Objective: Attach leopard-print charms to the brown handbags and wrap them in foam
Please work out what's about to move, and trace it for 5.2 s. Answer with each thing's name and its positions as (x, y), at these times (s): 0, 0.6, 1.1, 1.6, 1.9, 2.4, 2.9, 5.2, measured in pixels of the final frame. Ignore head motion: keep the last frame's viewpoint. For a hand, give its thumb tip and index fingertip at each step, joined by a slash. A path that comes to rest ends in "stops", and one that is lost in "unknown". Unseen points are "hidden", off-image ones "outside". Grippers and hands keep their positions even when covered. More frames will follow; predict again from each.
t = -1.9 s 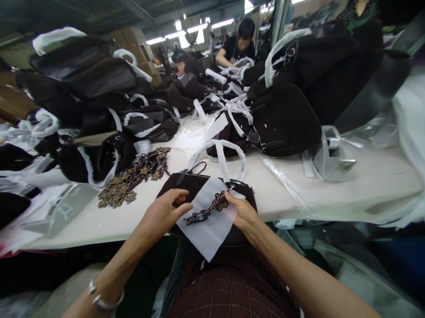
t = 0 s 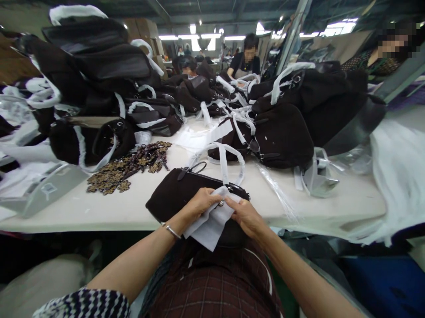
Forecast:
white foam sheet: (211, 222) (207, 226) (209, 225) (209, 212) (210, 206) (212, 209) (212, 214) (206, 222)
left hand: (225, 198)/(222, 201) (225, 198)/(222, 200) (220, 204)/(221, 198) (221, 202)/(217, 201) (215, 194)/(218, 193) (217, 196)/(219, 192) (219, 197)/(218, 196) (216, 199)/(215, 198)
right hand: (225, 200)/(224, 197) (226, 196)/(220, 196) (224, 196)/(217, 187) (223, 189)/(220, 186) (225, 188)/(220, 183) (225, 190)/(227, 185) (226, 187)/(223, 183) (220, 192)/(225, 189)

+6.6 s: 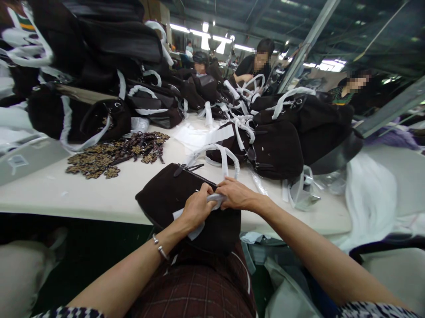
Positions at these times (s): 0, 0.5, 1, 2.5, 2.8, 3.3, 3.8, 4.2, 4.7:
white foam sheet: (201, 217) (190, 221) (186, 217) (196, 218) (199, 216) (197, 219) (199, 215) (195, 217) (194, 219)
piece of clear tape: hidden hidden hidden hidden (311, 186) (313, 208) (235, 205) (199, 211) (196, 213)
left hand: (214, 203)/(213, 195) (202, 210)/(200, 211) (194, 213)/(199, 203) (193, 220)/(197, 216) (193, 219)/(196, 217) (193, 218)/(196, 216) (190, 224)/(197, 215) (187, 224)/(197, 221) (187, 224)/(197, 222)
right hand: (221, 210)/(217, 199) (218, 212)/(205, 194) (201, 208)/(202, 201) (330, 185)/(328, 188) (315, 184)/(313, 187) (317, 199)/(315, 201) (241, 205)/(244, 198) (199, 207)/(207, 208) (198, 207)/(211, 205)

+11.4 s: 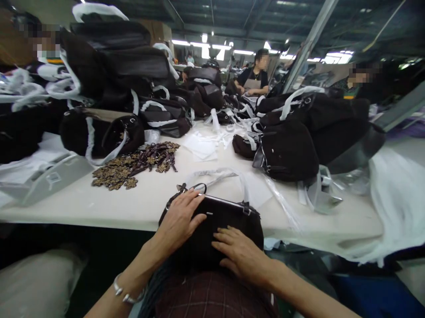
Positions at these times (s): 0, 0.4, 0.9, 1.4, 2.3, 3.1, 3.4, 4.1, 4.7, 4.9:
dark brown handbag with wrapped handles: (211, 231) (209, 232) (206, 236) (196, 236) stops
leopard-print charm: hidden hidden hidden (163, 161) (189, 170) (218, 230) (226, 239) (222, 239) (225, 243) (223, 244)
left hand: (201, 213)/(204, 197) (201, 210)/(202, 194) (193, 211)/(193, 195) (166, 169)/(168, 171) (175, 170)/(175, 172) (200, 212)/(207, 203) (211, 218)/(217, 220) (208, 220)/(213, 221) (210, 230)/(212, 220) (211, 224)/(211, 228)
right hand: (222, 265)/(211, 245) (254, 214)/(253, 212) (245, 199)/(242, 195) (260, 192)/(259, 188) (212, 181)/(198, 193) (217, 217)/(214, 225) (223, 217)/(216, 225) (220, 216)/(220, 221) (220, 216)/(220, 221) (218, 220)/(218, 225)

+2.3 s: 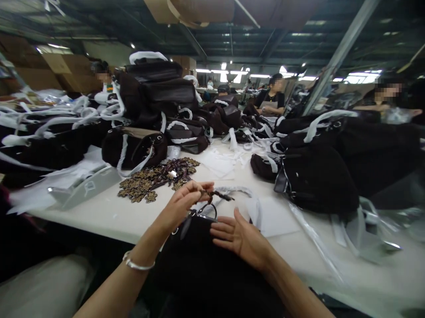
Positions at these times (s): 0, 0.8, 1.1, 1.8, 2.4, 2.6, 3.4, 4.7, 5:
leopard-print charm: (214, 194) (244, 269) (253, 283) (248, 282) (250, 287) (248, 289) (249, 292) (272, 291) (270, 289)
left hand: (200, 194)/(200, 195) (223, 243)/(229, 233) (235, 253)/(241, 255) (231, 254)/(236, 255) (233, 267)/(235, 254) (234, 259)/(234, 264) (236, 255)/(234, 263) (262, 250)/(265, 260) (264, 256)/(260, 266)
right hand: (234, 207)/(218, 218) (243, 253)/(238, 263) (249, 254)/(241, 262) (246, 252)/(244, 258) (244, 250)/(243, 256) (242, 256)/(240, 261) (242, 262)/(241, 266) (273, 260)/(260, 265) (273, 259)/(258, 267)

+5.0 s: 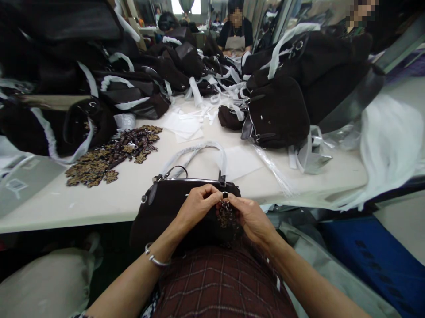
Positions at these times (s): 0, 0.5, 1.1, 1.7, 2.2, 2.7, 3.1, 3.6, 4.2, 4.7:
leopard-print charm: (228, 216) (225, 216) (229, 214) (236, 200) (232, 200) (231, 200) (227, 195) (234, 194) (217, 211) (219, 212)
left hand: (223, 194)/(221, 202) (222, 191)/(222, 199) (219, 185)/(220, 188) (224, 178)/(223, 180) (223, 180)/(219, 183) (220, 180)/(218, 183) (221, 179)/(222, 180) (221, 180)/(223, 180) (221, 191)/(218, 195) (222, 197)/(218, 198)
right hand: (230, 194)/(220, 204) (223, 201)/(221, 202) (228, 195)/(227, 201) (231, 182)/(233, 185) (229, 183)/(231, 186) (228, 181)/(230, 185) (229, 179)/(232, 179) (223, 179)/(226, 182) (221, 203)/(224, 203) (245, 176)/(239, 168)

